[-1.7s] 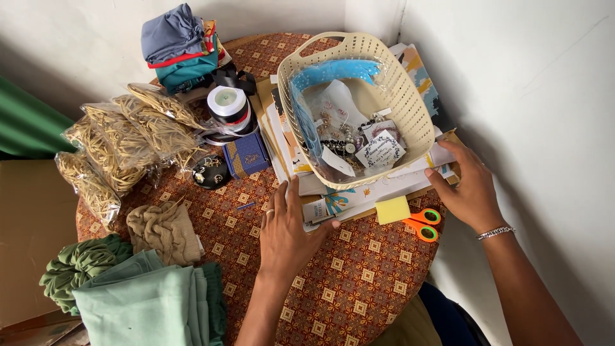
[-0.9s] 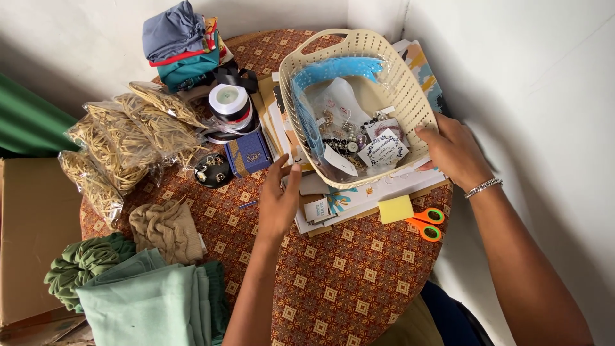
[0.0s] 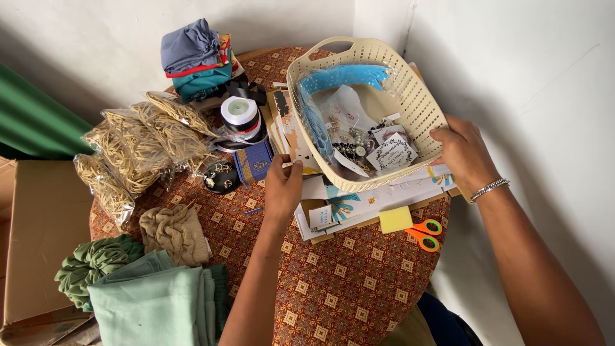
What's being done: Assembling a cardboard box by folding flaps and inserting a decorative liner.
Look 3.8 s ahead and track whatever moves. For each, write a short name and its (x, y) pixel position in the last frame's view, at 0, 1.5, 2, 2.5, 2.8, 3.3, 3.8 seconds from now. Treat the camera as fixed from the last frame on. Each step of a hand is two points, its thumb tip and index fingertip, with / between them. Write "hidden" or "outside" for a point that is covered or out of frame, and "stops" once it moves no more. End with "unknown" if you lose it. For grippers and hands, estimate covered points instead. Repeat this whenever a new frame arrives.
cream plastic basket of trinkets: (366, 112) (374, 95) (369, 106) (357, 108) stops
foldable cardboard box with abstract print: (293, 137) (303, 267) (317, 283) (329, 298) (326, 299) (322, 300) (335, 297)
left hand: (297, 163)/(295, 159) outside unknown
right hand: (431, 132)/(426, 132) (437, 112)/(422, 104) (427, 126)/(414, 118) (427, 178)/(446, 141) (405, 255)/(401, 224) (398, 261)/(394, 225) (434, 244)/(407, 238)

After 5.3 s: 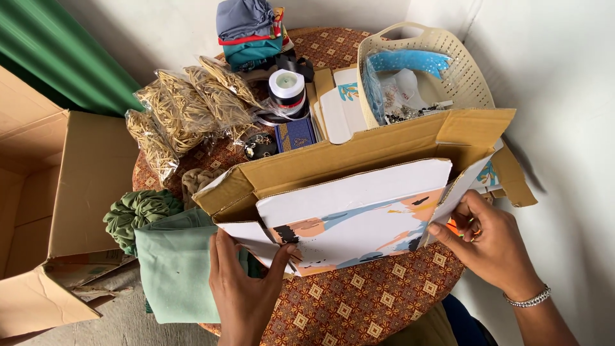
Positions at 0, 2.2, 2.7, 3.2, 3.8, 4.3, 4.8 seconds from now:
foldable cardboard box with abstract print: (351, 202) (327, 211) (365, 246) (358, 254) (352, 258) stops
right hand: (433, 228)/(465, 230) (425, 249)/(424, 237) (451, 212)/(442, 191) (424, 213)/(424, 181) (404, 225)/(406, 188) (408, 230)/(411, 194) (425, 232)/(421, 197)

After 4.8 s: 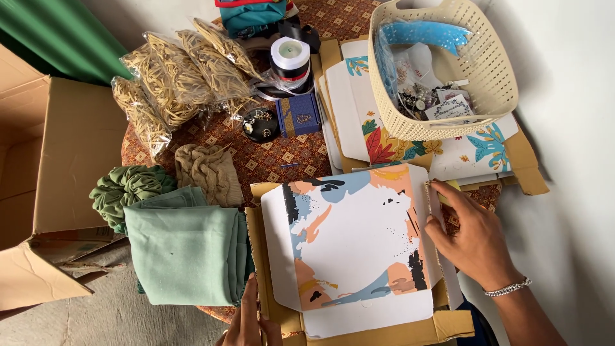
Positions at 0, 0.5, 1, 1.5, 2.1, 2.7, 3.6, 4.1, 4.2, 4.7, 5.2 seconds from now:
foldable cardboard box with abstract print: (354, 249) (356, 250) (358, 251) (358, 252) (360, 258) (363, 264) (372, 260) (345, 200) (344, 197) (341, 197) (338, 198)
left hand: (259, 326)/(254, 276) (266, 292)/(253, 258) (264, 288)/(252, 254) (262, 294)/(249, 260) (282, 306)/(257, 259) (301, 311)/(315, 272) (272, 269)/(283, 231) (244, 141)/(234, 135) (246, 138)/(233, 130) (262, 164)/(243, 156) (267, 187)/(240, 191)
right hand: (436, 222)/(433, 184) (452, 222)/(442, 182) (451, 193)/(453, 185) (458, 187)/(445, 177) (449, 189)/(439, 168) (442, 194)/(439, 180) (450, 206)/(444, 180) (433, 194)/(432, 179) (429, 195)/(430, 178) (427, 197)/(430, 176) (427, 191)/(429, 176)

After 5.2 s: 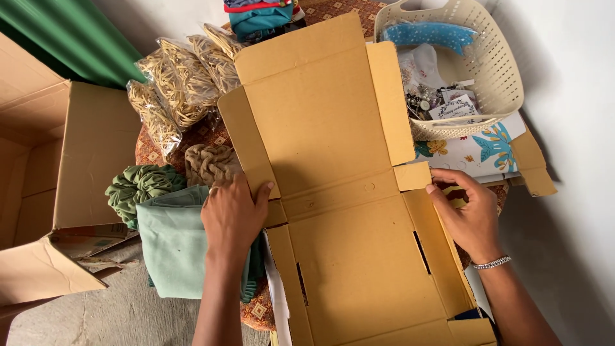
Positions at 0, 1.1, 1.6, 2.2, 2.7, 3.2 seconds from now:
foldable cardboard box with abstract print: (341, 195) (339, 192) (335, 190) (335, 192) (332, 184) (329, 180)
left hand: (272, 184)/(246, 187) (274, 210)/(257, 206) (299, 215)/(283, 204) (294, 234)/(283, 211) (291, 224)/(275, 199) (300, 221)/(282, 188)
right hand: (430, 189)/(432, 174) (418, 186)/(419, 172) (412, 186)/(411, 170) (421, 189)/(418, 185) (420, 176)/(417, 170) (409, 169)/(408, 164)

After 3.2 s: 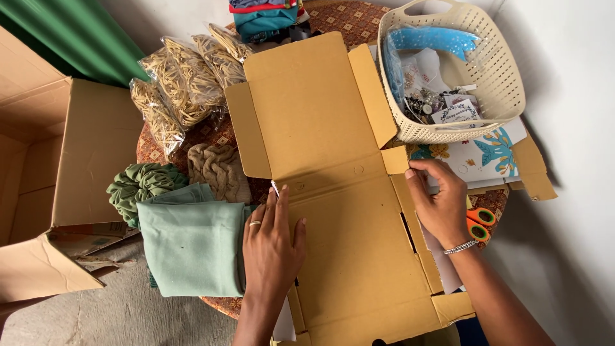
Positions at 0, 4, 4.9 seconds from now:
right hand: (411, 171)/(410, 167) (447, 302)/(460, 285) (431, 276)/(441, 280)

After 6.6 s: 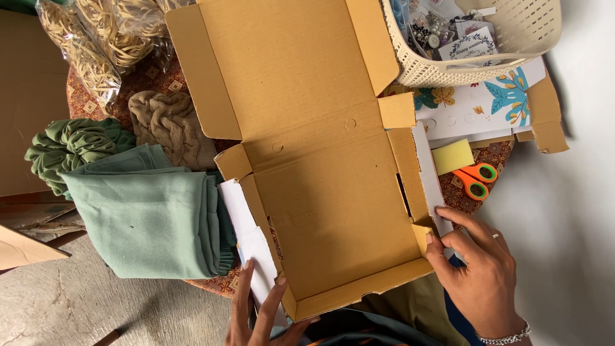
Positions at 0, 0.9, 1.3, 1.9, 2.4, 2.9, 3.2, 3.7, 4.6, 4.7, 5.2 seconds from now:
left hand: (309, 308)/(284, 281) (332, 323)/(291, 281) (397, 330)/(371, 299) (371, 284)/(373, 289) (379, 280)/(373, 289) (381, 280)/(370, 290) (378, 279)/(370, 290) (381, 284)/(368, 290) (395, 313)/(388, 308) (371, 286)/(380, 307) (379, 280)/(387, 294)
right hand: (435, 236)/(445, 254) (430, 231)/(435, 230) (421, 228)/(434, 229) (442, 234)/(436, 228) (428, 208)/(424, 193) (400, 150)/(415, 92) (417, 148)/(403, 88) (389, 131)/(397, 113) (404, 150)/(405, 135) (406, 150)/(405, 128) (405, 155)/(399, 123)

